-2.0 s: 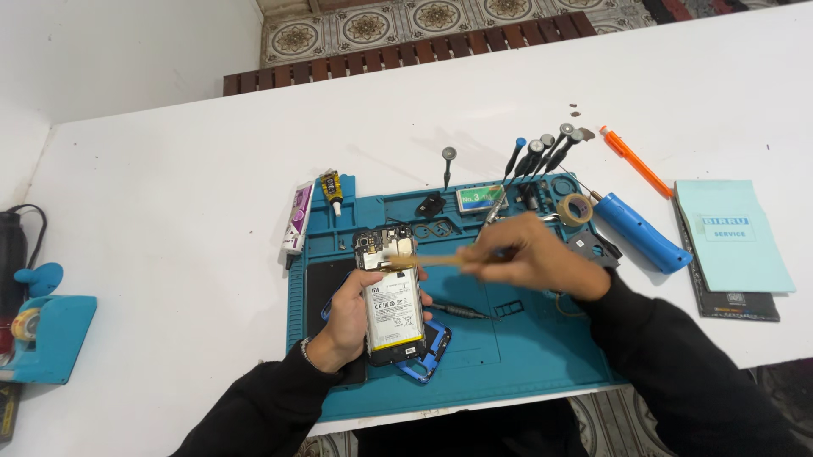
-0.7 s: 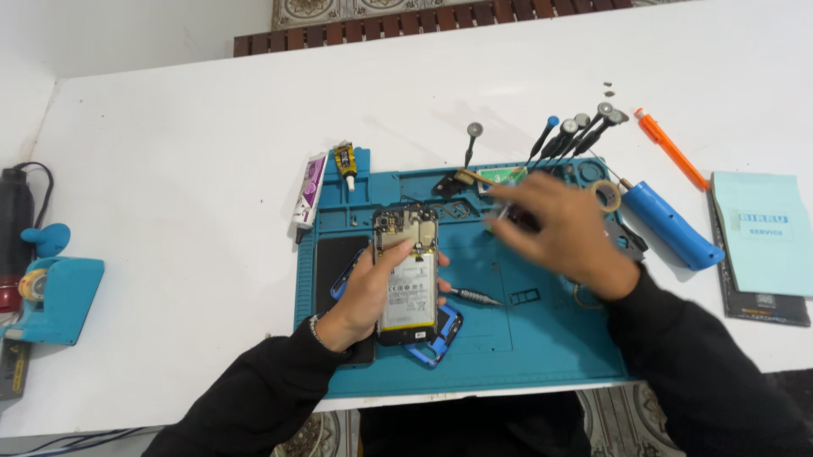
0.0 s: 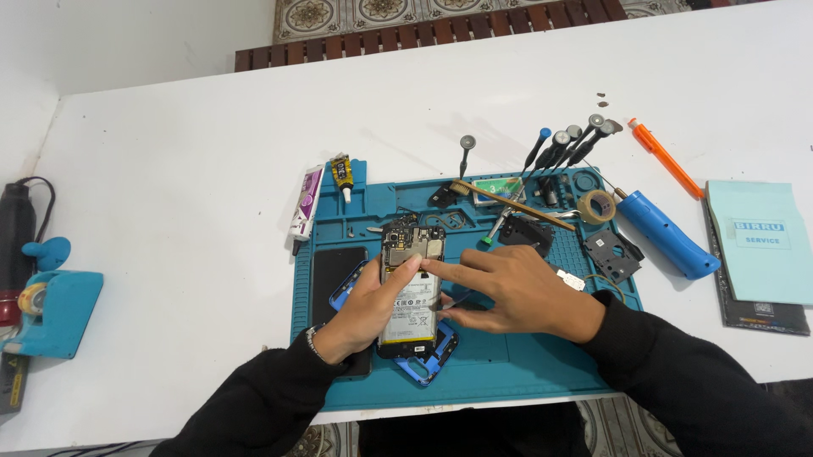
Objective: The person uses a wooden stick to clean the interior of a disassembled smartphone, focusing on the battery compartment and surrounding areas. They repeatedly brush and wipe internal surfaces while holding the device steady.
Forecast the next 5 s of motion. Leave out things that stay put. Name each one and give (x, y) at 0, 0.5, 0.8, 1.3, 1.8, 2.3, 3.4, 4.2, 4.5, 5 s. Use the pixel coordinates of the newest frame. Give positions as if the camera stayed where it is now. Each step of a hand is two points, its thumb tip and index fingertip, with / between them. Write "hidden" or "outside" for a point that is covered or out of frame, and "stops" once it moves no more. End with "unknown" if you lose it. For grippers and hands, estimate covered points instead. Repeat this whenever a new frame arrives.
opened smartphone with white battery: (410, 291) (406, 304) (412, 313) (410, 308) (411, 305) (411, 304) (405, 297) (409, 298) stops
dark blue pry tool: (460, 301) (463, 310) (470, 314) (465, 306) (475, 289) (475, 288) (472, 258) stops
black phone speaker cover: (408, 350) (403, 366) (405, 374) (405, 368) (407, 364) stops
left hand: (413, 263)/(429, 265) (402, 277)/(425, 224) (412, 298)/(434, 235) (407, 276)/(432, 234) (407, 269)/(435, 234) (406, 268)/(434, 233) (378, 248)/(422, 221) (389, 253)/(429, 226) stops
right hand: (448, 319)/(424, 262) (450, 327)/(421, 274) (452, 332)/(427, 287) (452, 326)/(421, 276) (458, 299)/(438, 269) (457, 300)/(437, 270) (470, 269)/(454, 251) (470, 278)/(444, 261) (475, 274)/(445, 259) (478, 277)/(442, 257)

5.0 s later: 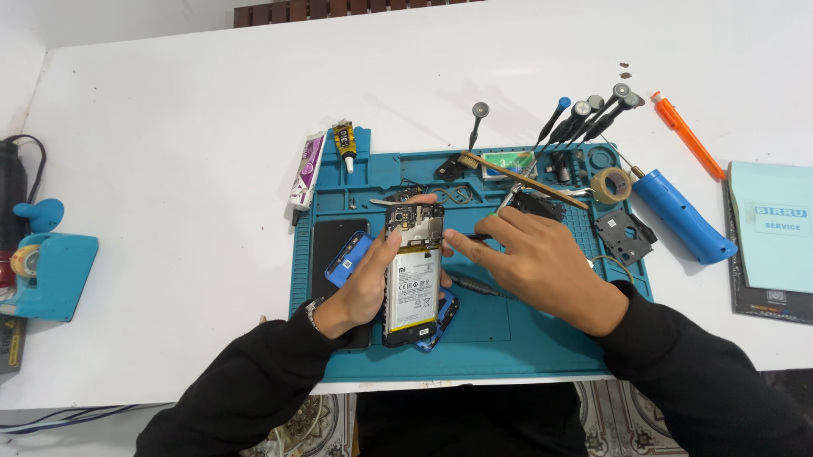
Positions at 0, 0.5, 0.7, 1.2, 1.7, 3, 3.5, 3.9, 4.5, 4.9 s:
wooden toothbrush: (523, 180) (523, 180) (523, 180) (523, 180) (523, 180) (523, 180) (523, 180) (516, 181) (453, 243) (466, 230)
dark blue pry tool: (480, 236) (485, 236) (486, 235) (482, 236) (459, 271) (454, 295) (512, 216) (537, 185) (492, 246) (500, 231)
left hand: (393, 228)/(434, 199) (391, 229)/(432, 200) (391, 229)/(432, 200) (391, 228)/(432, 199) (395, 229)/(434, 200) (409, 243)/(440, 206) (382, 217)/(430, 197) (376, 214)/(426, 194) (368, 204)/(421, 190) (374, 209)/(418, 190)
right hand: (482, 254)/(446, 232) (481, 247)/(447, 233) (481, 248)/(446, 232) (476, 250)/(447, 233) (454, 292)/(431, 251) (449, 311)/(435, 247) (486, 224)/(492, 201) (516, 193)/(527, 183) (472, 261)/(463, 237) (478, 246)/(466, 222)

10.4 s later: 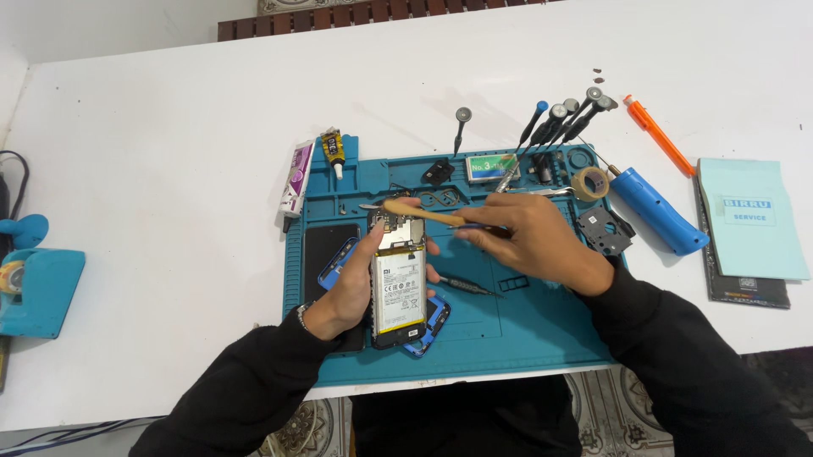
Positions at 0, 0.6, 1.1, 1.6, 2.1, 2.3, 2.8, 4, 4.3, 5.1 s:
wooden toothbrush: (450, 220) (444, 228) (448, 222) (448, 221) (446, 227) (454, 214) (452, 223) (484, 193) stops
dark blue pry tool: (488, 228) (482, 236) (485, 231) (485, 230) (484, 235) (489, 224) (489, 231) (462, 242) (466, 244) (475, 251)
left hand: (375, 223)/(418, 204) (376, 224)/(417, 203) (377, 222)/(421, 202) (368, 217)/(415, 201) (363, 211)/(412, 196) (359, 208)/(413, 193) (353, 210)/(420, 206) (368, 230)/(425, 220) (369, 233)/(426, 224) (378, 252)/(432, 242)
right hand: (462, 241)/(455, 218) (458, 248)/(451, 223) (461, 242)/(454, 219) (461, 239)/(455, 215) (459, 247)/(453, 225) (464, 234)/(461, 212) (465, 244)/(463, 224) (457, 249)/(449, 237) (453, 252)/(451, 247) (454, 256)/(449, 253)

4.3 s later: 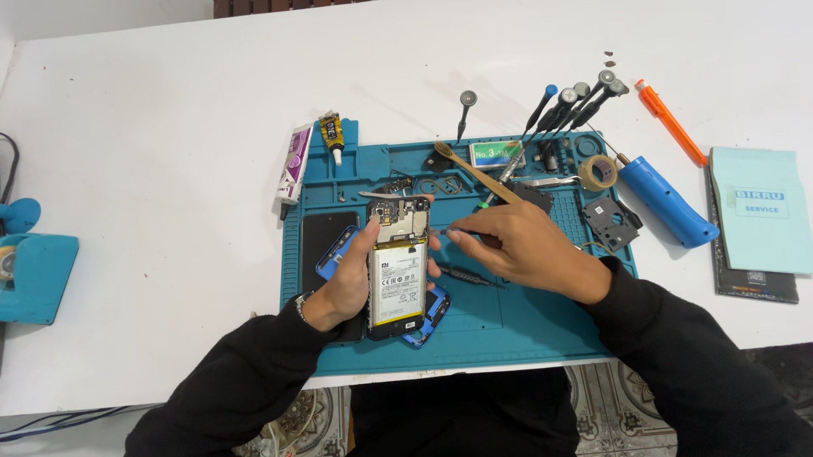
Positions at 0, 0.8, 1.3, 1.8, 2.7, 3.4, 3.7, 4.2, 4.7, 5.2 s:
dark blue pry tool: (467, 234) (477, 240) (468, 246) (461, 251) (471, 249) (469, 248) (460, 249) (461, 250) (456, 253) (473, 189)
left hand: (369, 220)/(427, 212) (378, 241)/(433, 231) (378, 243)/(427, 223) (379, 245)/(430, 242) (397, 254)/(438, 219) (389, 249)/(434, 224) (374, 237)/(434, 218) (384, 239)/(440, 252) (383, 242)/(435, 245) (336, 201)/(416, 188)
right hand: (455, 241)/(453, 236) (456, 245)/(450, 242) (452, 249)/(446, 243) (439, 257)/(442, 261) (437, 255)/(445, 267) (433, 251)/(448, 266) (426, 255)/(444, 269) (423, 253)/(431, 261) (422, 255)/(439, 273) (481, 195)/(463, 223)

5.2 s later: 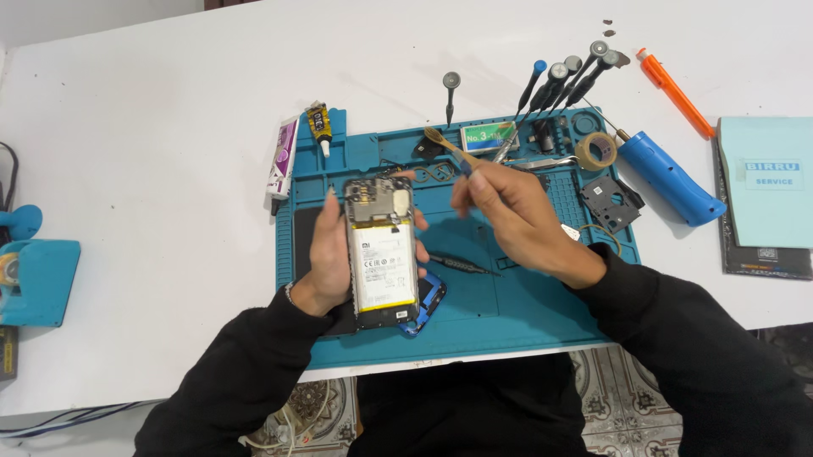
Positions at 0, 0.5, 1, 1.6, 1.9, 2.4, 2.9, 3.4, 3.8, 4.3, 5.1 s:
opened smartphone with white battery: (382, 253) (365, 236) (357, 229) (359, 230) (355, 228) (354, 226) (351, 224) stops
dark blue pry tool: (467, 174) (465, 195) (483, 214) (478, 225) (472, 214) (481, 225) (483, 227) (499, 202) (441, 246) (438, 251) (437, 256)
black phone speaker cover: (387, 317) (389, 297) (391, 285) (391, 285) (393, 284) (403, 291) (427, 311) stops
left hand: (328, 193)/(411, 175) (282, 192)/(373, 155) (282, 193)/(357, 146) (296, 190)/(359, 147) (291, 190)/(355, 147) (308, 193)/(346, 144) (308, 194)/(336, 141) (292, 197)/(344, 158) (293, 195)/(344, 157) (292, 194)/(343, 160) (298, 198)/(351, 160)
right hand: (475, 180)/(459, 209) (452, 199)/(454, 195) (476, 205)/(460, 219) (467, 222)/(455, 244) (474, 195)/(456, 230) (477, 208)/(469, 244) (476, 212)/(469, 243) (490, 197)/(501, 229) (445, 255)/(456, 249) (442, 261)/(458, 256) (442, 264)/(468, 262)

